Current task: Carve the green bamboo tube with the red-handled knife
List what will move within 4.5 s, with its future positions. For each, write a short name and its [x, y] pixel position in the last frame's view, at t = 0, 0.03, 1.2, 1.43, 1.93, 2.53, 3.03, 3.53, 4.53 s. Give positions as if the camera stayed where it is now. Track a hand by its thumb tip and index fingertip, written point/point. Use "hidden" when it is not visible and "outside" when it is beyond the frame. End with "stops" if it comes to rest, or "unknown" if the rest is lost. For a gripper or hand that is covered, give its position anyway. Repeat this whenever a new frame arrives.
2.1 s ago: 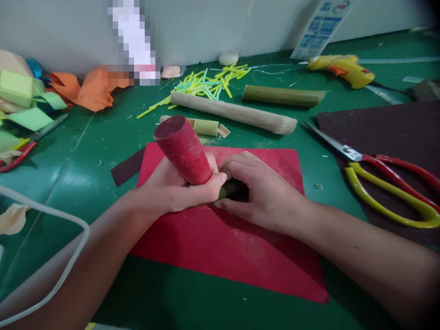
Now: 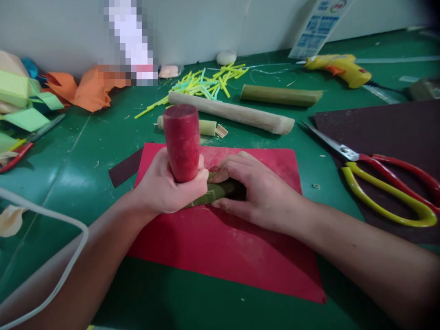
red-handled carving knife: [184, 151] [184, 151] [168, 151] [156, 171] [163, 166] [157, 167] [145, 144] [159, 154] [151, 170]
left hand: [205, 175]/[184, 186] [204, 174]/[184, 186] [204, 173]/[197, 181] [200, 180]/[196, 191] [212, 175]/[202, 190] [208, 173]/[198, 191] [195, 147]/[187, 177] [206, 165]/[200, 181] [209, 176]/[194, 193]
right hand: [215, 199]/[216, 187] [215, 199]/[216, 187] [224, 194]/[224, 181] [224, 193]/[223, 180] [227, 194]/[220, 180] [219, 194]/[223, 182] stops

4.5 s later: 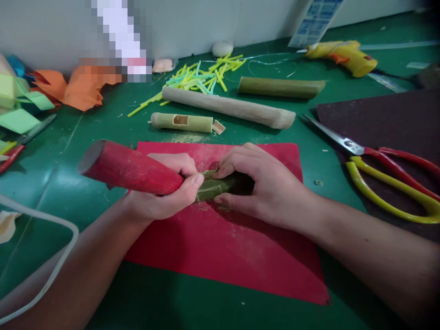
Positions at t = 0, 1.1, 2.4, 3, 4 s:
red-handled carving knife: [141, 172] [144, 163] [146, 166] [146, 162] [160, 180]
green bamboo tube with score marks: [214, 187] [216, 187] [216, 187] [216, 186] [225, 185]
left hand: [204, 176]/[189, 194] [199, 173]/[188, 193] [203, 173]/[192, 192] [203, 172]/[191, 193] [216, 182]/[204, 193]

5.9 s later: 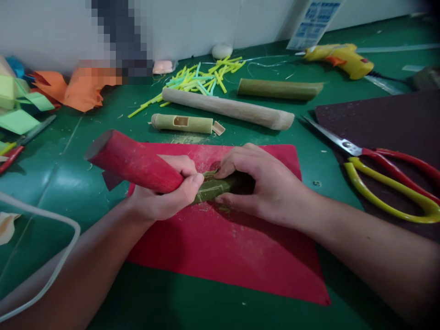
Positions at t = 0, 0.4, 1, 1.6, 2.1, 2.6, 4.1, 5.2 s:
red-handled carving knife: [143, 167] [142, 171] [147, 167] [147, 168] [160, 162] [171, 149] [157, 167] [149, 160]
left hand: [202, 175]/[191, 195] [200, 174]/[188, 194] [202, 171]/[190, 193] [203, 177]/[190, 198] [210, 175]/[194, 196] [211, 168]/[196, 189] [209, 176]/[197, 193] [208, 172]/[195, 190]

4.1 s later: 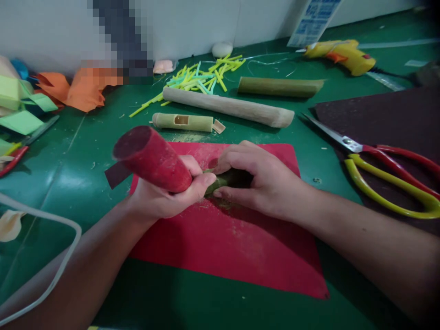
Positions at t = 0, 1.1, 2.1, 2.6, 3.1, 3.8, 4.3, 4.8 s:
red-handled carving knife: [159, 164] [151, 158] [157, 152] [166, 157] [163, 156] [155, 159] [170, 159] [158, 154]
left hand: [209, 173]/[197, 190] [208, 170]/[196, 187] [207, 168]/[195, 185] [212, 171]/[198, 189] [215, 172]/[197, 189] [207, 162]/[195, 178] [217, 175]/[198, 190] [212, 170]/[196, 185]

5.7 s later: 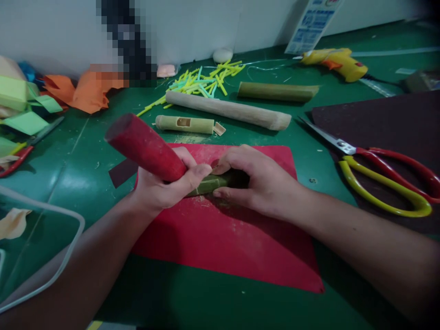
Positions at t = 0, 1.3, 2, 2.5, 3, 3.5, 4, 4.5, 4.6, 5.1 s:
red-handled carving knife: [153, 153] [188, 134] [183, 147] [182, 157] [183, 151] [182, 154] [184, 152] [157, 232] [157, 239] [189, 260]
green bamboo tube with score marks: [213, 183] [210, 187] [219, 186] [227, 185] [227, 183] [226, 183] [222, 183] [215, 184] [214, 185] [206, 188]
left hand: [209, 165]/[196, 178] [237, 158]/[214, 179] [222, 173]/[209, 185] [226, 185]/[209, 191] [229, 184]/[208, 193] [228, 187]/[208, 193] [218, 185]/[211, 188] [202, 198]/[205, 197] [203, 197]/[206, 200] [224, 215]/[204, 222]
right hand: [216, 190]/[220, 179] [213, 194]/[212, 183] [213, 194]/[217, 185] [213, 195]/[217, 186] [213, 194]/[218, 187] [215, 194]/[214, 186] [214, 196]/[215, 187] [215, 193]/[215, 185] [216, 193]/[217, 185] [210, 193]/[213, 188]

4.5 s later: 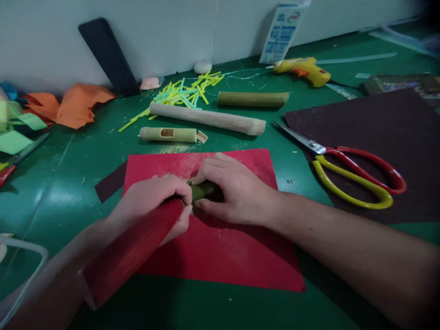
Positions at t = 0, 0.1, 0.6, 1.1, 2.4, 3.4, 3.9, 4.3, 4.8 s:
red-handled carving knife: [139, 246] [139, 253] [172, 271] [178, 266] [115, 199] [137, 196] [140, 200] [143, 206] [139, 195]
green bamboo tube with score marks: [199, 192] [198, 192] [190, 196] [190, 197] [194, 196] [198, 193] stops
left hand: [185, 207]/[187, 205] [185, 206]/[188, 209] [206, 222]/[189, 231] [206, 218]/[190, 230] [173, 183]/[184, 193] [182, 177]/[186, 186] [188, 184]/[192, 192] [188, 183]/[187, 198] [186, 177]/[185, 193]

